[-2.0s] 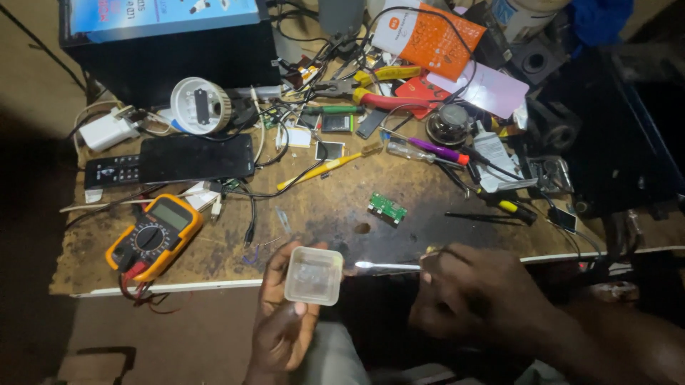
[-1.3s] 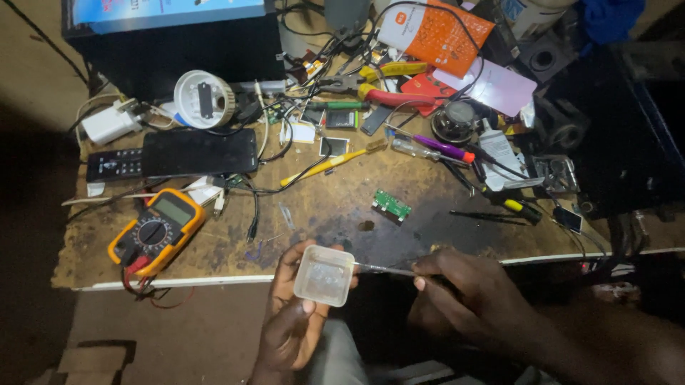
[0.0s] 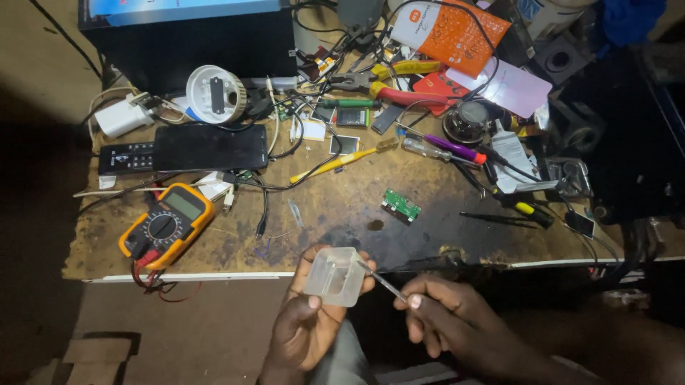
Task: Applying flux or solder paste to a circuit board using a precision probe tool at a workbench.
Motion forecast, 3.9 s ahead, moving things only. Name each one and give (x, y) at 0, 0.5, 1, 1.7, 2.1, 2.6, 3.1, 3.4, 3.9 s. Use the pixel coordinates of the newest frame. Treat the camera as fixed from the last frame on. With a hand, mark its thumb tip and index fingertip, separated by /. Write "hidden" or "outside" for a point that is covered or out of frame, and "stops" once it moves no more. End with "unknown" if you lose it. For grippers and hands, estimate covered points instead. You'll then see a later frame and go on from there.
small translucent square plastic container: (335, 276) (334, 276) (339, 280) (335, 281) (335, 279) (335, 283) (321, 278) (336, 282) (324, 267)
slim silver metal probe tool: (390, 287) (372, 305) (384, 306) (389, 284) (385, 286) (392, 289) (403, 278) (394, 296) (409, 270)
left hand: (318, 292)/(334, 252) (319, 296)/(331, 252) (324, 297)/(334, 255) (323, 304)/(328, 248) (321, 308)/(325, 248) (322, 307)/(327, 249) (312, 310)/(310, 247) (324, 311)/(323, 248) (322, 295)/(306, 241)
right hand: (412, 298)/(398, 312) (400, 315)/(385, 329) (401, 310)/(389, 326) (410, 295)/(398, 307) (407, 296)/(395, 309) (417, 308)/(412, 296) (441, 289)/(438, 311) (417, 305)/(422, 329) (442, 278)/(453, 308)

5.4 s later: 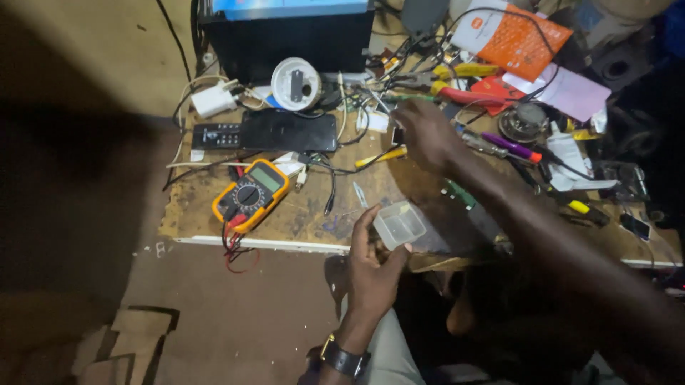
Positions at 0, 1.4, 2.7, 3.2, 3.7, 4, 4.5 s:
small translucent square plastic container: (399, 225) (332, 219) (374, 225) (427, 249) (432, 261) (433, 262) (437, 265)
small thin metal blade: (360, 195) (375, 212) hidden hidden (465, 249) (460, 247) hidden
left hand: (405, 246)/(381, 208) (342, 234)/(306, 216) (383, 245)/(349, 212) (425, 272)/(416, 224) (430, 286)/(432, 234) (430, 288)/(436, 235) (434, 289)/(442, 236)
right hand: (397, 122)/(388, 116) (380, 206)/(390, 200) (504, 223)/(493, 223) (480, 245)/(475, 239) (482, 261)/(468, 251) (484, 262)/(463, 252) (482, 267)/(462, 253)

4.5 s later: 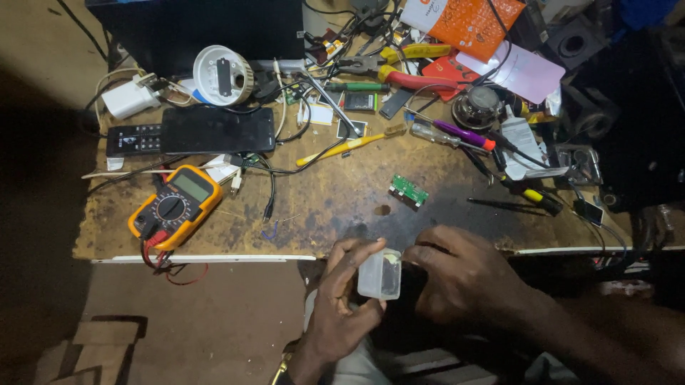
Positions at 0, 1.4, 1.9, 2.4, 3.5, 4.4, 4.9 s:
small translucent square plastic container: (380, 274) (383, 277) (382, 275) (383, 275) (364, 242) (326, 116) (326, 116)
small thin metal blade: hidden hidden hidden hidden (504, 255) (457, 250) (434, 247)
small green circuit board: (407, 191) (407, 191) (407, 191) (407, 191) (407, 191) (409, 191) (395, 249)
left hand: (379, 299)/(384, 242) (384, 301)/(390, 246) (384, 299)/(388, 243) (384, 298)/(391, 243) (365, 264)/(347, 223) (403, 200)/(401, 183) (396, 251)/(396, 241)
right hand: (427, 273)/(406, 260) (411, 281)/(403, 266) (419, 274)/(410, 267) (419, 275)/(408, 266) (531, 261)/(522, 250) (568, 238)/(555, 248) (455, 247)/(444, 246)

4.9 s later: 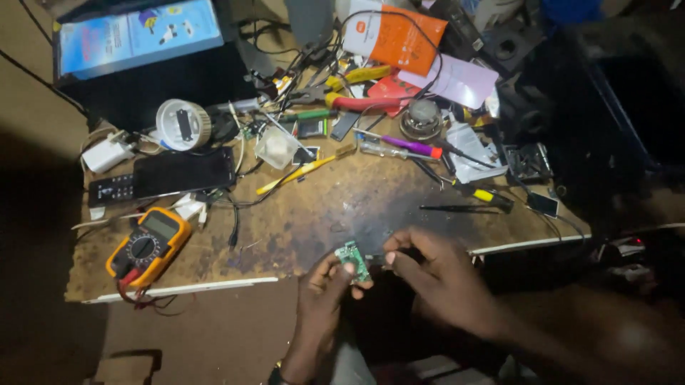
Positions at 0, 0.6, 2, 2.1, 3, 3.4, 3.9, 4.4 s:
small thin metal blade: (375, 258) (360, 263) (364, 264) (365, 263) (363, 268) (360, 266) (362, 265) (366, 260)
small green circuit board: (353, 262) (332, 260) (332, 267) (332, 266) (333, 268) (334, 269) (334, 268) (339, 265)
left hand: (352, 264)/(356, 253) (325, 258)/(314, 243) (327, 265)/(318, 255) (326, 266)/(319, 255) (327, 266)/(320, 258) (330, 267)/(322, 258) (330, 266)/(320, 259) (334, 262)/(323, 249)
right hand: (392, 255)/(385, 255) (375, 264)/(374, 261) (382, 274)/(380, 280) (380, 274)/(381, 275) (382, 278)/(380, 280) (375, 280)/(374, 276) (378, 276)/(377, 275) (381, 272)/(381, 273)

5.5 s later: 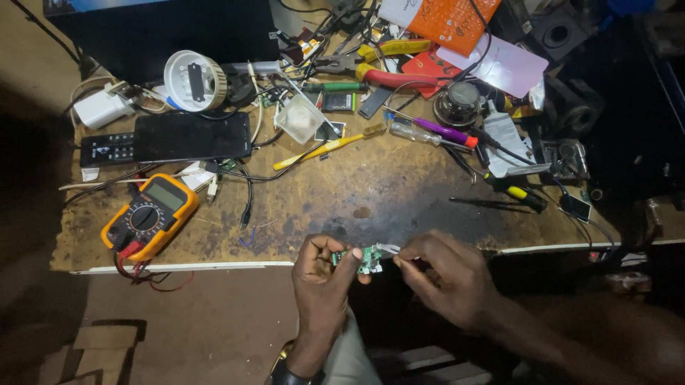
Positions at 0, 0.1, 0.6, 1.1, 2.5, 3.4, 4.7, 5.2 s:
right hand: (401, 264)/(401, 259) (400, 268)/(403, 262) (402, 262)/(403, 263) (403, 266)/(409, 271) (402, 267)/(400, 265) (411, 257)/(404, 253) (401, 254)/(397, 254) (406, 254)/(407, 254)

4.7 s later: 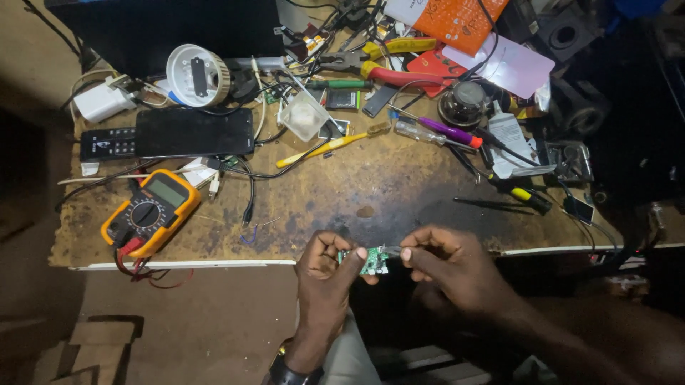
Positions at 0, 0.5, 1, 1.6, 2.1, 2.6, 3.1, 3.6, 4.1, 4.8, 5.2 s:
small thin metal blade: (393, 249) (395, 247) (395, 247) (396, 248) (402, 239) (358, 205) (279, 188) stops
small green circuit board: (366, 261) (365, 261) (365, 261) (370, 261) (356, 253) (350, 270) (350, 279) (383, 312) (385, 227) stops
left hand: (363, 250)/(351, 252) (360, 250)/(349, 249) (361, 248)/(349, 250) (366, 250)/(355, 251) (352, 242)/(340, 248) (343, 259)/(331, 263) (349, 261)/(337, 233) (369, 283)/(372, 247) (363, 271)/(367, 251) (368, 279)/(365, 241) (374, 282)/(362, 234)
right hand: (405, 254)/(401, 254) (410, 254)/(411, 254) (415, 252)/(408, 236) (410, 245)/(403, 246) (421, 235)/(411, 230) (368, 208)/(367, 210) (345, 249)/(334, 244) (383, 291)/(379, 291) (400, 231)/(400, 221) (400, 239)/(399, 220) (405, 229)/(399, 216)

